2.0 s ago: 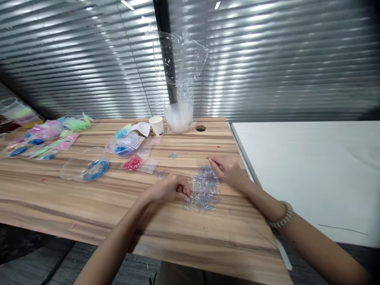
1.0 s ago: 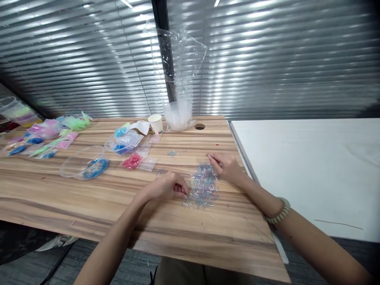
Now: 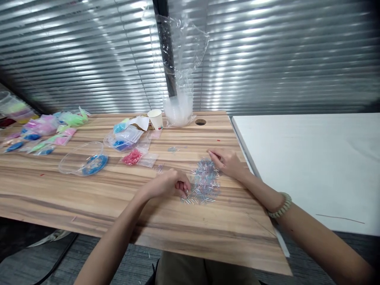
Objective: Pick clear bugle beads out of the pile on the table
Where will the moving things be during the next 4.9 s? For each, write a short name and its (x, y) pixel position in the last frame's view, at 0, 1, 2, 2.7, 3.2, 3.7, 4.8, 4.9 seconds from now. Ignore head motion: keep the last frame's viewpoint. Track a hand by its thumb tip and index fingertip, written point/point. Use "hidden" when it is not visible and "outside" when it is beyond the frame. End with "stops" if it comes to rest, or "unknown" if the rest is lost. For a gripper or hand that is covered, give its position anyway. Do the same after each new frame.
pale pink bugle bead: hidden hidden (188, 185) (163, 168) hidden hidden hidden hidden
pale blue bugle bead: hidden hidden hidden hidden (181, 202) (185, 200) (175, 151) (171, 149)
left hand: (184, 195)/(189, 194) (177, 184)/(185, 188) (183, 185)/(187, 188) (157, 167)/(163, 171) (182, 204)/(184, 196) (185, 200)/(187, 202) (173, 153)/(176, 153) (169, 149)/(172, 146)

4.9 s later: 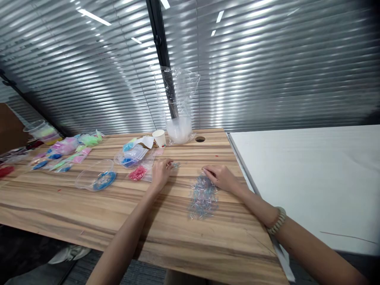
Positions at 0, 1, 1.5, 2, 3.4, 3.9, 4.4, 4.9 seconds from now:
left hand: (172, 165)/(174, 162) (181, 174)/(183, 174) (183, 175)/(183, 176) (183, 175)/(184, 176) stops

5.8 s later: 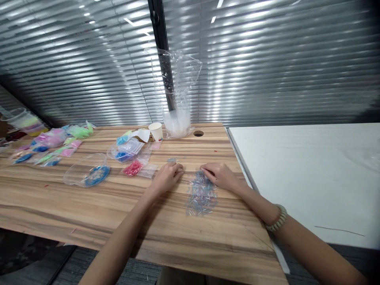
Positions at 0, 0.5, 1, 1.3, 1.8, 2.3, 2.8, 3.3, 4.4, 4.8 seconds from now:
left hand: (182, 171)/(183, 172) (182, 172)/(183, 171) (182, 172)/(184, 172) (182, 172)/(184, 172) (182, 172)/(184, 172) (181, 173)/(183, 173) (178, 175)/(179, 176) (184, 174)/(186, 167) (193, 206)/(196, 192) (195, 195)/(195, 191)

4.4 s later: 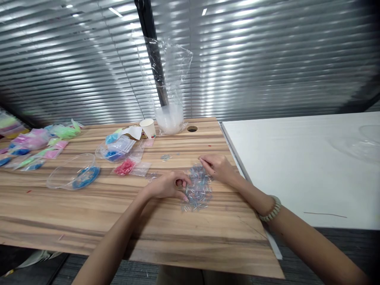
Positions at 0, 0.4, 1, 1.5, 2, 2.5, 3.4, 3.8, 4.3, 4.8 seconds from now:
left hand: (188, 202)/(190, 188) (190, 191)/(189, 187) (187, 178)/(186, 179) stops
right hand: (202, 161)/(201, 165) (200, 162)/(200, 167) (200, 163)/(197, 166) (198, 167)/(196, 169) (198, 166)/(196, 169) (197, 168)/(195, 170) stops

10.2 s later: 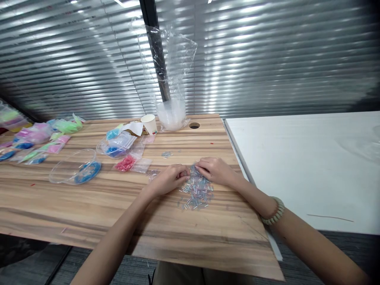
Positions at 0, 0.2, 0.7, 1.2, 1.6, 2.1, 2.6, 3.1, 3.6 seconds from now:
left hand: (188, 177)/(188, 179) (188, 177)/(188, 179) (188, 177)/(187, 180) (188, 177)/(189, 179) (188, 178)/(189, 178) (184, 179)/(184, 180) (179, 179)/(181, 176) (182, 182)/(182, 180) (184, 180)/(184, 179)
right hand: (197, 168)/(197, 171) (198, 168)/(197, 171) (198, 168)/(197, 170) (198, 168)/(197, 171) (199, 168)/(198, 170) (206, 158)/(204, 162) (226, 143)/(219, 144) (214, 151)/(211, 156) (211, 153)/(208, 159)

